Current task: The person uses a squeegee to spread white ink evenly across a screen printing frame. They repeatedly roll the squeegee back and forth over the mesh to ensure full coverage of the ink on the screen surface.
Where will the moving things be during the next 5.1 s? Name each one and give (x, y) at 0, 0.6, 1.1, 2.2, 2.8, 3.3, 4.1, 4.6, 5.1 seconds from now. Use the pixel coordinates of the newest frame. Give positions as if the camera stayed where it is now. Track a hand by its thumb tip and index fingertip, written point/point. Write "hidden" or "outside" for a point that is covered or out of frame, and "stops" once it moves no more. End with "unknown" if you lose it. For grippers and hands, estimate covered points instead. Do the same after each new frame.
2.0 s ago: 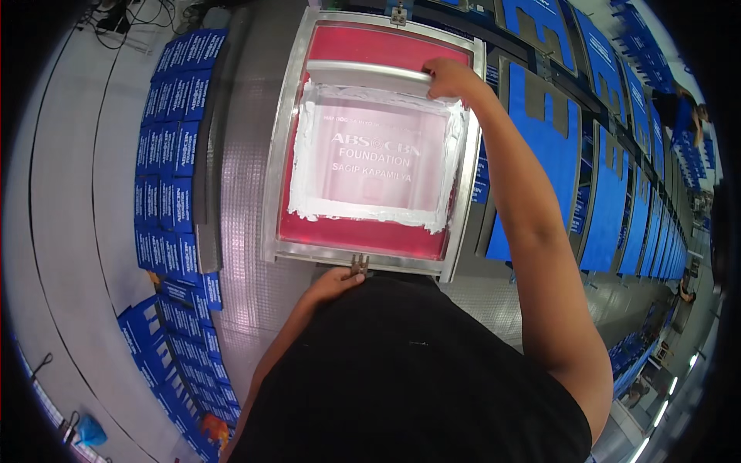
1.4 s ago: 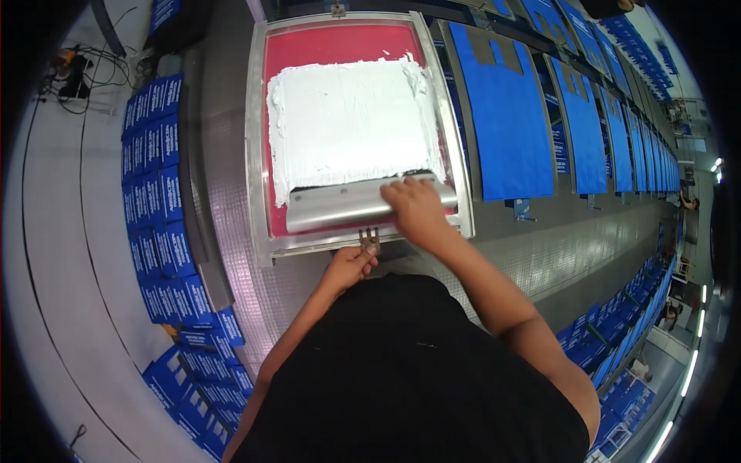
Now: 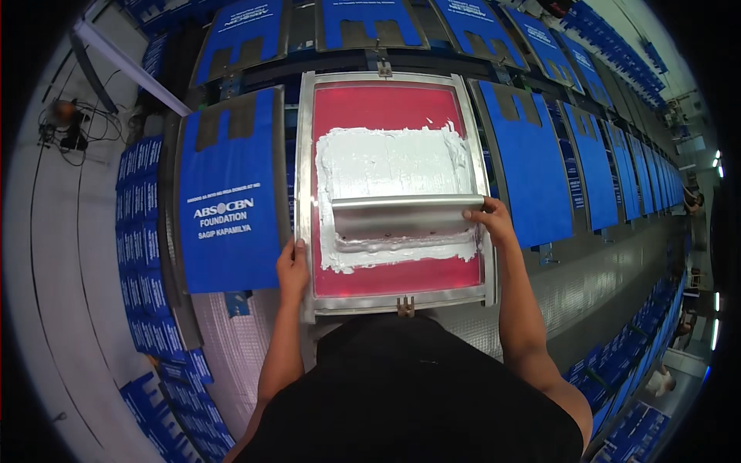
metal squeegee: (406, 216) (413, 208) (414, 202) (415, 220) (397, 160) (418, 260) (417, 259) (410, 235) (400, 180)
left hand: (299, 242)/(296, 236) (305, 238)/(305, 238) (309, 233)/(304, 231) (321, 238)/(306, 231) (350, 185)/(351, 165) (371, 278)/(371, 259) (370, 279)/(374, 261) (357, 255)/(360, 237) (361, 190)/(350, 177)
right hand: (466, 215)/(466, 203) (474, 201)/(472, 188) (473, 199)/(471, 186) (471, 212)/(469, 198) (447, 162)/(437, 153) (468, 251)/(464, 245) (470, 254)/(457, 246) (471, 231)/(455, 223) (457, 175)/(442, 165)

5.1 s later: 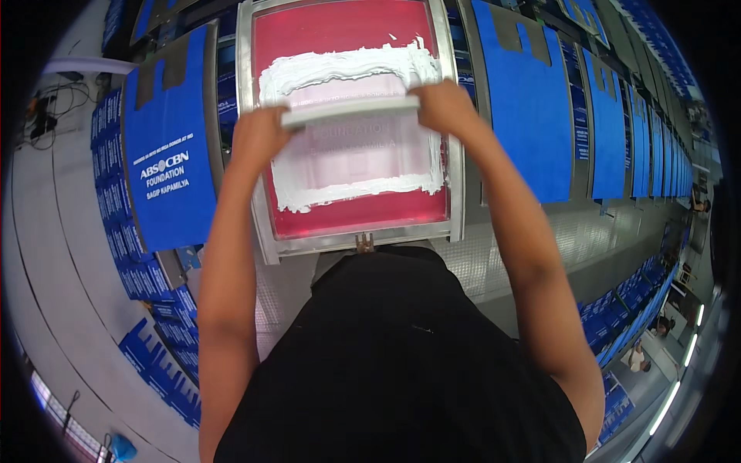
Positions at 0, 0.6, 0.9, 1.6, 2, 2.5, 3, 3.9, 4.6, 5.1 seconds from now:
metal squeegee: (350, 115) (346, 69) (339, 48) (359, 174) (360, 186) (358, 144) (391, 148) (380, 143) (377, 148) (374, 149)
red screen printing frame: (351, 117) (351, 117) (351, 117) (354, 126) (352, 119) (348, 123) (379, 118) (370, 130) (363, 128) (369, 135)
left hand: (299, 129)/(288, 114) (300, 83)/(287, 68) (330, 213)/(324, 214) (377, 255)/(377, 271) (371, 246)/(369, 261) (247, 188)/(240, 182) (280, 179)/(273, 171) (276, 179)/(270, 172) (273, 181)/(267, 176) (266, 180)/(267, 175)
right hand: (427, 112)/(409, 97) (421, 66)/(405, 54) (421, 43)/(401, 31) (406, 166)/(388, 155) (425, 187)/(422, 164) (425, 146)/(424, 135) (459, 157)/(460, 142) (443, 147)/(445, 132) (443, 151)/(443, 136) (441, 154)/(442, 138)

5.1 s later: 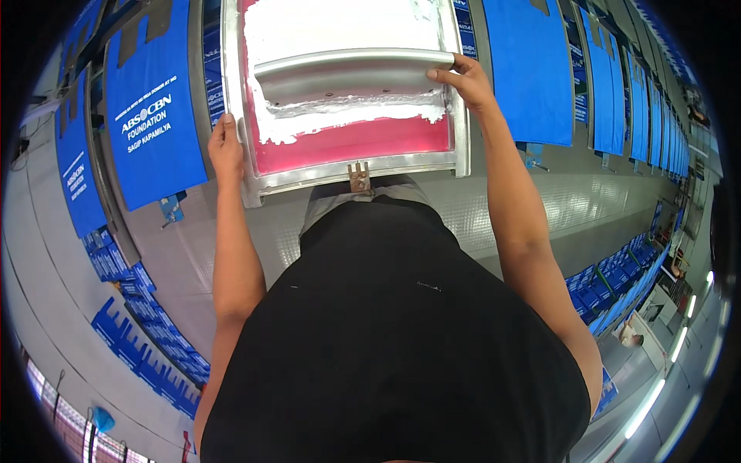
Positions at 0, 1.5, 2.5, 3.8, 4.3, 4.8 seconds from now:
metal squeegee: (352, 74) (359, 139) (340, 40) (334, 0) outside (334, 64)
red screen printing frame: (346, 58) (340, 38) (340, 38) (340, 38) (337, 50) (337, 51)
left hand: (229, 117)/(231, 115) (297, 166)/(296, 141) (279, 60)/(279, 46) (284, 18)/(276, 8) (361, 191)/(354, 204) (370, 185)/(371, 202)
right hand: (430, 76)/(430, 62) (431, 141)/(419, 125) (412, 45)/(398, 33) (414, 4)/outside outside (397, 67)/(372, 49)

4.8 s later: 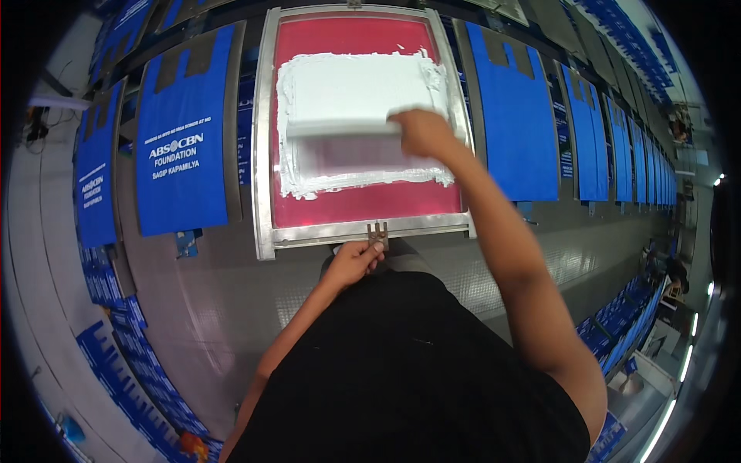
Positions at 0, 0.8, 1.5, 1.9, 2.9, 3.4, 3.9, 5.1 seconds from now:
metal squeegee: (359, 131) (372, 139) (400, 152) (390, 145) (393, 178) (383, 135) (394, 196) (393, 189)
red screen printing frame: (360, 119) (364, 120) (390, 129) (381, 130) stops
left hand: (382, 244)/(381, 260) (275, 182)/(259, 183) (304, 168)/(298, 163) (300, 168)/(291, 166) (355, 179)/(353, 170) (344, 150)/(347, 134) (354, 209)/(356, 193) (348, 194)/(353, 179)
right hand: (412, 138)/(392, 121) (436, 147)/(434, 138) (448, 157)/(448, 149) (441, 148)/(442, 140) (441, 183)/(434, 175) (427, 142)/(419, 134) (437, 194)/(430, 186) (438, 184)/(428, 176)

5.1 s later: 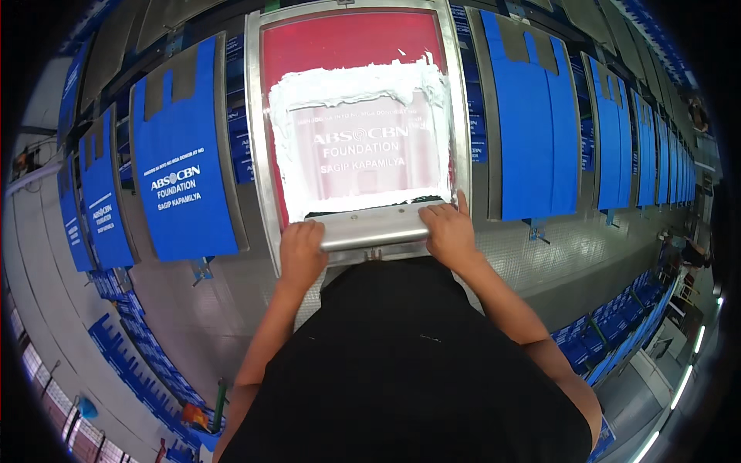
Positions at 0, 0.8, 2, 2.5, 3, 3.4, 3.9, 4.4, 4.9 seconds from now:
metal squeegee: (373, 227) (358, 117) (337, 70) (359, 155) (372, 201) (364, 158) (403, 157) (408, 143) (405, 146)
red screen printing frame: (359, 126) (359, 126) (354, 131) (360, 135) (355, 132) (352, 136) (390, 133) (399, 128) (398, 133)
left hand: (312, 234)/(317, 216) (309, 133)/(303, 121) (372, 264)/(369, 274) (385, 265)/(386, 279) (377, 258)/(367, 271) (257, 204)/(247, 200) (305, 183)/(298, 175) (316, 173)/(305, 170) (319, 171)/(310, 168)
right hand: (438, 215)/(424, 204) (427, 123)/(413, 109) (412, 62)/(390, 50) (413, 159)/(391, 143) (443, 204)/(440, 180) (432, 157)/(432, 146) (455, 165)/(456, 152) (459, 147)/(460, 134) (456, 147)/(456, 136)

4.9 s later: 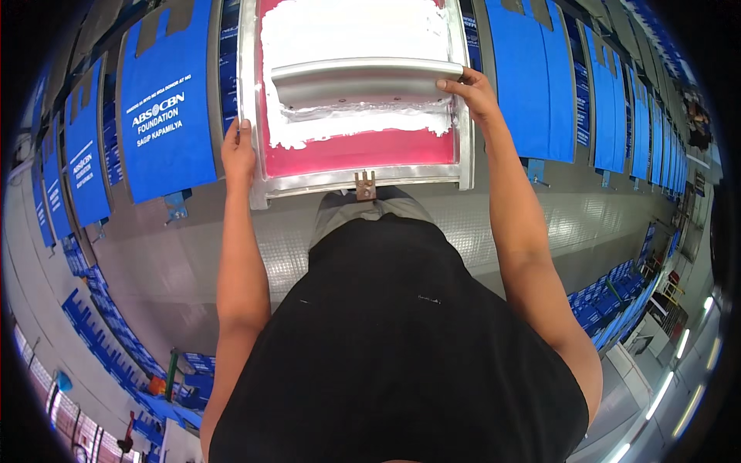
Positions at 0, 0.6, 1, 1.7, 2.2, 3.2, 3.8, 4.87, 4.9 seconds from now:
metal squeegee: (366, 83) (370, 111) (349, 56) (354, 90) (361, 133) (360, 118) (360, 131) outside outside
left hand: (247, 120)/(242, 118) (301, 119)/(300, 107) (290, 81)/(291, 59) (292, 112)/(295, 93) (297, 151)/(301, 129) (291, 128)/(293, 108) (292, 138)/(297, 118) (377, 198)/(373, 215) (377, 198)/(374, 215)
right hand: (439, 85)/(439, 72) (445, 116)/(437, 106) (419, 64)/(407, 51) (425, 99)/(411, 82) (431, 129)/(416, 115) (439, 119)/(420, 103) (437, 127)/(418, 114) outside outside

